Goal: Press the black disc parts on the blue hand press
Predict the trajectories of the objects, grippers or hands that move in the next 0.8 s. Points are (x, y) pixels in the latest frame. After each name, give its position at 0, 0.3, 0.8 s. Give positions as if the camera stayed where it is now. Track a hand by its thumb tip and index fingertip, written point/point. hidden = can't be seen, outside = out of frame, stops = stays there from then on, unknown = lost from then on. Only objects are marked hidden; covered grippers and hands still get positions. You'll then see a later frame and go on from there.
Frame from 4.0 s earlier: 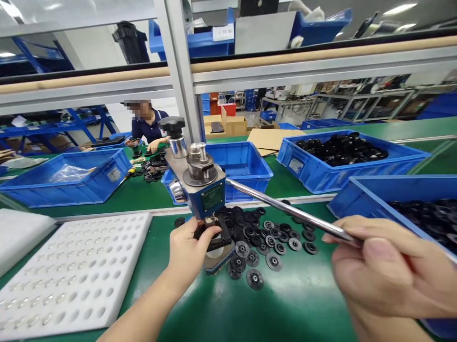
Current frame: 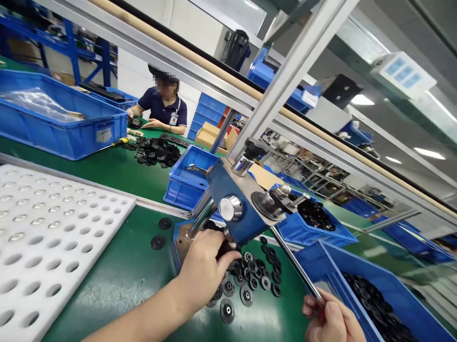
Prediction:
press lever with red knob: hidden (287, 266) (302, 262)

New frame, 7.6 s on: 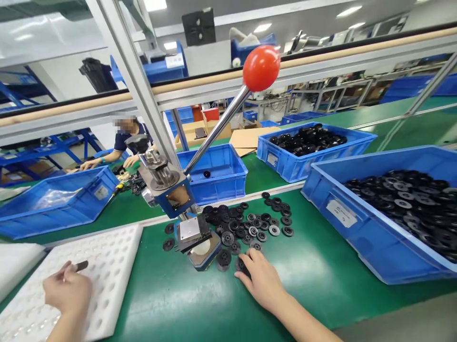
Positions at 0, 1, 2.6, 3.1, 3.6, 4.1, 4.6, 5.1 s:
small white pin: hidden (230, 288) hidden hidden (228, 283) (226, 276) (223, 275) hidden
black plastic disc: (243, 266) (259, 278) (237, 270) (235, 278) (235, 285) (228, 279) (224, 279) (221, 286)
black ringed plastic disc: hidden hidden hidden hidden hidden (258, 277) (256, 278) (220, 284)
right hand: (239, 273)/(239, 260) (249, 277)/(244, 264) unknown

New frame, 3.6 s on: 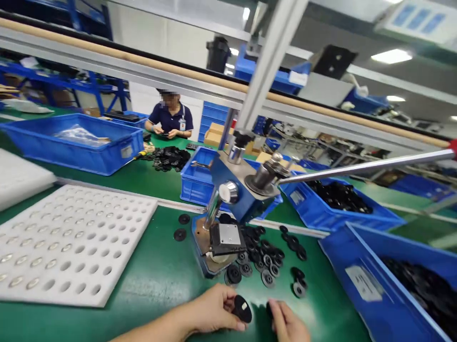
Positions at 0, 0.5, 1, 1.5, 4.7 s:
small white pin: (244, 306) (241, 297) (236, 293) hidden (255, 305)
black plastic disc: (242, 309) (241, 299) (236, 296) (233, 303) (252, 305)
black ringed plastic disc: hidden (264, 311) (262, 311) (249, 308) (262, 306)
left hand: (250, 338)/(245, 317) (249, 317)/(243, 312) (246, 313)/(242, 309) (239, 311)/(245, 307) (256, 318)/(243, 300)

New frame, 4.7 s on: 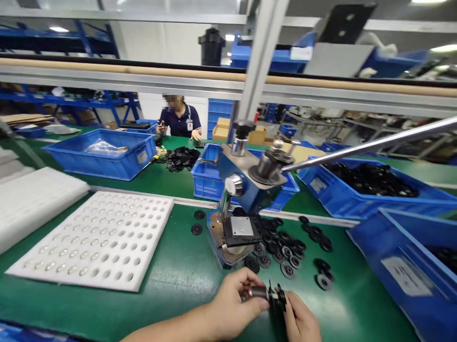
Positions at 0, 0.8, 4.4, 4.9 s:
press lever with red knob: (371, 144) (371, 144) (322, 232) (318, 231)
black plastic disc: (271, 295) (244, 225) (251, 221) (250, 222)
black ringed plastic disc: (281, 297) (247, 224) (254, 220) (253, 221)
left hand: (274, 307)/(261, 291) (251, 219)/(244, 216) (256, 226)/(249, 222) (259, 227)/(249, 225)

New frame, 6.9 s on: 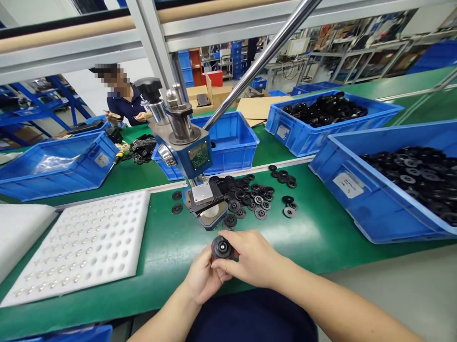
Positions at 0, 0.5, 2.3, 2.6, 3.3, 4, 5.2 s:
dark metal cylinder tool: hidden (204, 256) hidden (145, 213) (242, 249) (239, 245) hidden
black plastic disc: (220, 248) (244, 148) (236, 143) (236, 143) hidden hidden hidden
black ringed plastic disc: (223, 247) (245, 147) (236, 142) (236, 142) hidden hidden hidden
small white pin: hidden hidden hidden hidden (243, 241) (242, 238) (238, 230)
black plastic disc: hidden hidden (257, 232) (265, 234) (262, 232) (244, 233) (236, 230)
left hand: (223, 242)/(228, 250) (203, 253)/(204, 252) unknown
right hand: (214, 264)/(219, 244) (240, 151)/(242, 148) (258, 237)/(255, 236) (268, 244)/(265, 238) (259, 229)/(255, 221) (249, 239)/(238, 228) unknown

